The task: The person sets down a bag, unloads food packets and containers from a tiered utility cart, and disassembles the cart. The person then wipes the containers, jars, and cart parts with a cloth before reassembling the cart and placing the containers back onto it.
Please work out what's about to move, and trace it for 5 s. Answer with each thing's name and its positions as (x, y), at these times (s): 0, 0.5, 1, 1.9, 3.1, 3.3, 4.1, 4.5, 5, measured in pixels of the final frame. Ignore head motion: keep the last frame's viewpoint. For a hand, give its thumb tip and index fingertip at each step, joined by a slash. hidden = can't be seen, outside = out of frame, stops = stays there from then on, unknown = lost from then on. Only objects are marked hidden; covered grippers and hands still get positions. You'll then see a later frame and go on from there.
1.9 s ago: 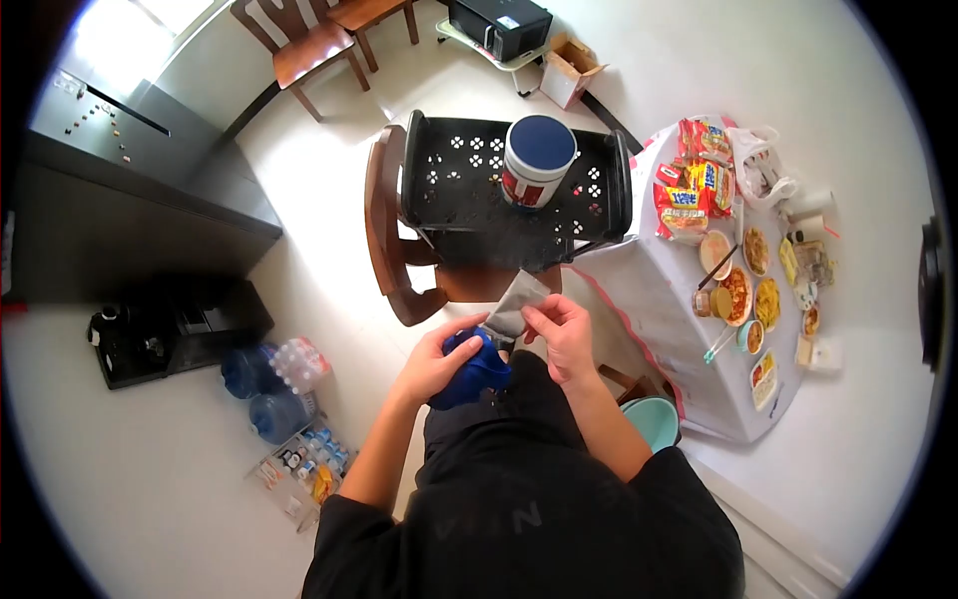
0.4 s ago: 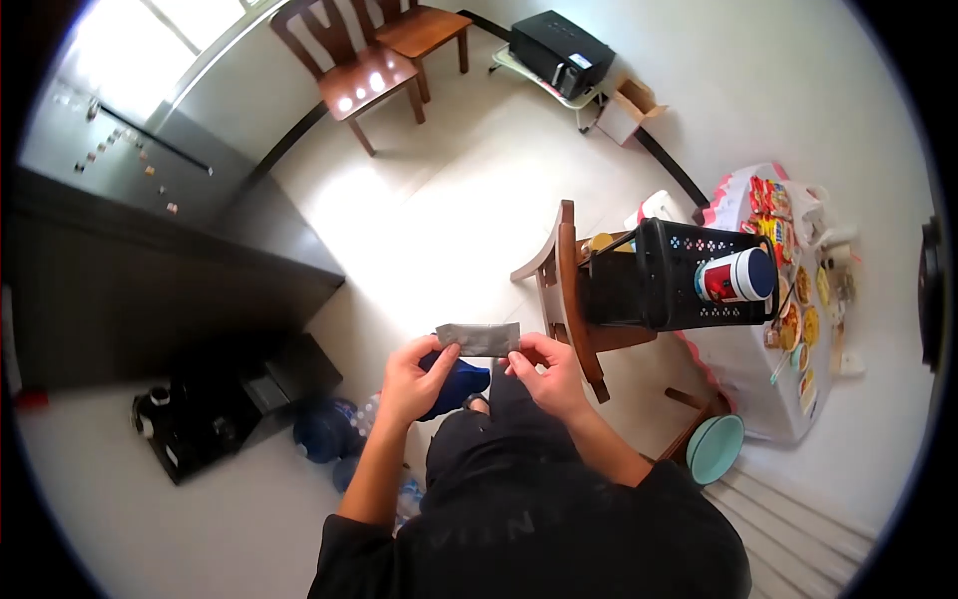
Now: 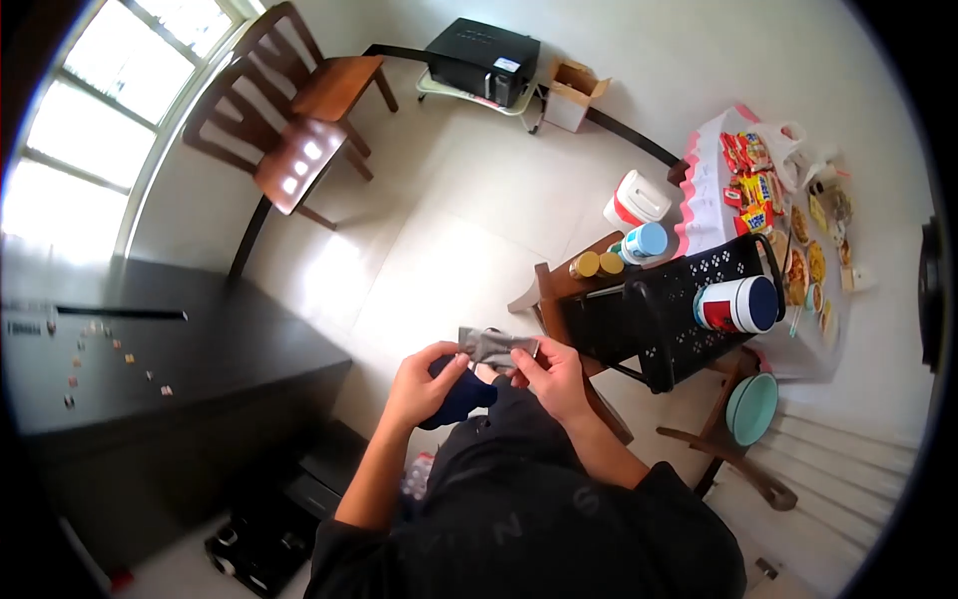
blue cloth: (458, 394) (440, 225) (463, 122) (608, 96) (655, 103) (668, 122) (701, 211) (673, 264) (702, 272)
silver foil sachet: (497, 349) (538, 219) (561, 153) (651, 190) hidden hidden hidden hidden hidden
red and white canister with navy lid: (737, 305) (737, 305) (737, 305) (737, 305) (737, 305) (737, 305) (737, 305) (737, 305) (739, 277)
left hand: (463, 358)/(463, 356) (446, 187)/(459, 193) (464, 91)/(489, 110) (611, 83)/(613, 105) (660, 98)/(656, 110) (676, 118)/(678, 131) (725, 201)/(737, 234) (730, 285)/(780, 310) (731, 243)/(779, 287)
right hand: (516, 355)/(509, 349) (554, 230)/(549, 224) (567, 161)/(558, 161) (646, 187)/(653, 189) (637, 164)/(632, 164) (677, 146)/(672, 144) (663, 259)/(692, 257) (655, 217)/(660, 257) (700, 213)/(709, 241)

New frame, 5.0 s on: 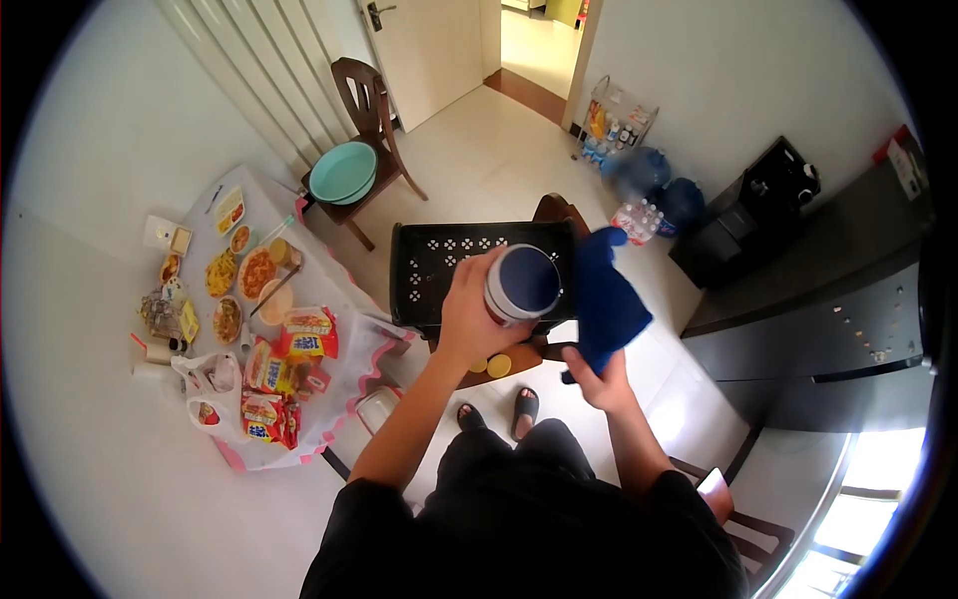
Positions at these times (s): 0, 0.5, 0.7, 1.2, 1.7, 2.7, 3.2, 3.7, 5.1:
blue cloth: (605, 299) (514, 307) (519, 300) (559, 313) (541, 392) (515, 407) (508, 402) (489, 368) (435, 376)
red and white canister with navy lid: (519, 286) (499, 319) (517, 339) (497, 329) (488, 257) stops
canister with light blue lid: (444, 368) (444, 368) (444, 368) (444, 368) (444, 368) (446, 367) (447, 388) (460, 405) (443, 381)
left hand: (529, 319)/(501, 254) (520, 348)/(497, 294) (529, 361)/(516, 309) (519, 370)/(479, 298) (518, 286)/(469, 235) (455, 379)/(421, 353) (456, 394)/(422, 364) (478, 422)/(434, 367) (465, 398)/(429, 345)
right hand: (564, 355)/(568, 326) (517, 354)/(518, 312) (523, 315)/(525, 289) (566, 311)/(541, 311) (554, 400)/(551, 391) (507, 403)/(505, 388) (517, 399)/(512, 394) (496, 366)/(484, 353) (444, 419)/(404, 387)

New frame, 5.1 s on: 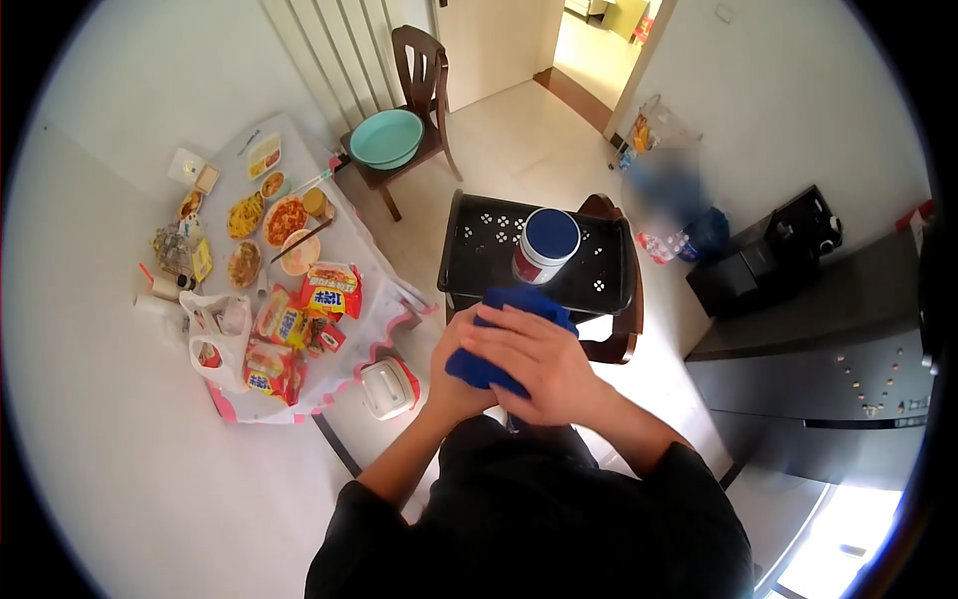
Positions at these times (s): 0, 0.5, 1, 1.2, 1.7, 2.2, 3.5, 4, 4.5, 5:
blue cloth: (506, 338) (520, 351) (542, 354) (531, 369) (550, 389) (561, 395) (473, 362) (449, 371) (461, 366) (418, 356)
canister with light blue lid: (472, 356) (457, 330) (487, 312) (478, 313) (480, 321) (491, 220) (490, 234) stops
green and blue can with white lid: (465, 342) (465, 342) (465, 342) (465, 342) (465, 342) (465, 342) (463, 346) (430, 354) (406, 350) (422, 336)
left hand: (516, 369)/(490, 310) (478, 380)/(466, 290) (450, 309)/(408, 253) (492, 341)/(439, 254) (492, 349)/(448, 258) (518, 249)/(474, 188) (443, 343)/(449, 347) (437, 377)/(411, 350) (425, 386)/(378, 322) (444, 383)/(410, 307)
right hand: (504, 385)/(474, 345) (530, 331)/(514, 300) (547, 340)/(530, 318) (539, 352)/(541, 300) (526, 360)/(499, 353) (559, 401)/(558, 374) (470, 361)/(474, 330) (450, 373)/(449, 339) (460, 369)/(443, 335) (439, 382)/(408, 338)

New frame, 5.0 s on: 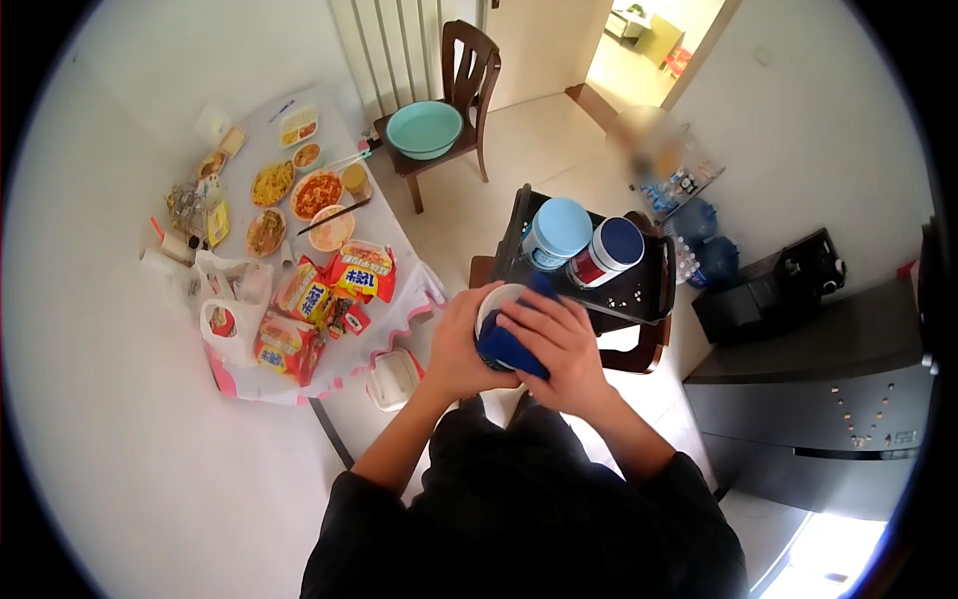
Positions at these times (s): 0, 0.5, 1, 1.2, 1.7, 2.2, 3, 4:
blue cloth: (512, 338) (528, 330) (533, 310) (519, 362) (556, 288) (540, 320) (621, 390) (642, 394)
green and blue can with white lid: (503, 320) (497, 328) (506, 330) (502, 318) (497, 325) (466, 301) (686, 279) (681, 242)
left hand: (524, 369)/(503, 288) (519, 366)/(490, 290) (526, 372)/(491, 291) (522, 366)/(487, 284) (518, 370)/(483, 277) (390, 280)/(423, 212) (711, 314)/(694, 197) (699, 274)/(707, 199)
right hand: (526, 366)/(508, 319) (537, 351)/(515, 308) (545, 323)/(524, 285) (525, 374)/(505, 337) (549, 281)/(539, 254) (519, 329)/(521, 280) (624, 380)/(618, 363) (642, 382)/(634, 370)

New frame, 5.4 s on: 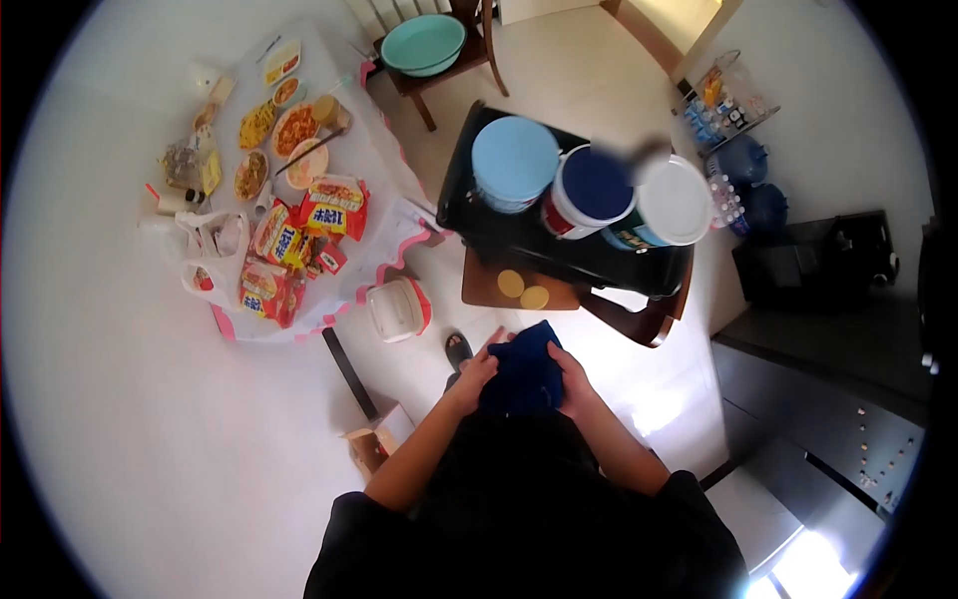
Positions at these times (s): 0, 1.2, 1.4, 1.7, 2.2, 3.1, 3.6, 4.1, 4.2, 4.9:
blue cloth: (522, 370) (431, 287) (435, 288) (445, 296) (445, 298) (423, 329) (429, 319) (468, 298) (467, 305) (430, 324)
wide jar with yellow lid: (510, 283) (461, 298) (450, 303) (451, 314) (452, 317) (485, 281) stops
small dark jar with yellow lid: (534, 297) (534, 297) (534, 297) (534, 297) (534, 297) (534, 297) (535, 298) (477, 324) (488, 320) (545, 297)
left hand: (496, 356)/(503, 335) (430, 292)/(434, 288) (433, 294)/(438, 290) (445, 319)/(448, 294) (448, 316)/(448, 294) (402, 321)/(422, 319) (409, 312)/(428, 310) (465, 317)/(471, 295) (466, 327)/(472, 308) (416, 325)/(424, 319)
right hand: (548, 343)/(523, 342) (455, 316)/(478, 290) (435, 319)/(466, 291) (448, 312)/(466, 294) (449, 324)/(464, 304) (482, 297)/(501, 283) (518, 300)/(551, 293) (460, 320)/(482, 295) (468, 319)/(487, 297) (527, 301)/(557, 289)

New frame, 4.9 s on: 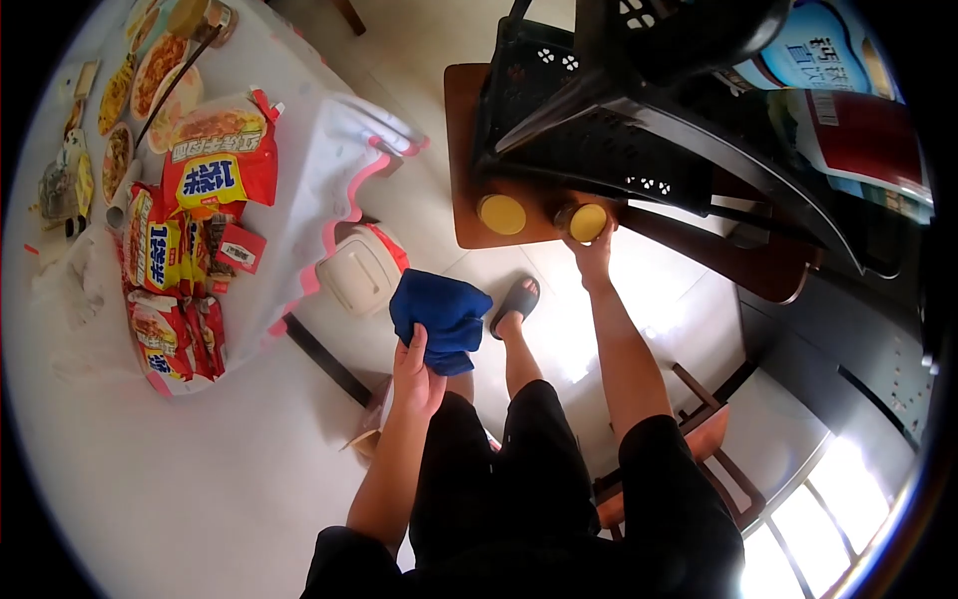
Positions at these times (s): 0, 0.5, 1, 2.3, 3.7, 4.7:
blue cloth: (440, 316) (518, 279) (553, 174) (532, 138) (523, 130) (505, 131)
left hand: (418, 325)/(425, 307) (508, 274)/(503, 260) (503, 188)/(466, 147) (501, 170)/(491, 162) stops
right hand: (563, 233)/(602, 209) (555, 280)/(525, 275) (541, 168)/(553, 148) (534, 135)/(535, 107) (519, 122)/(509, 99) (501, 136)/(479, 120)

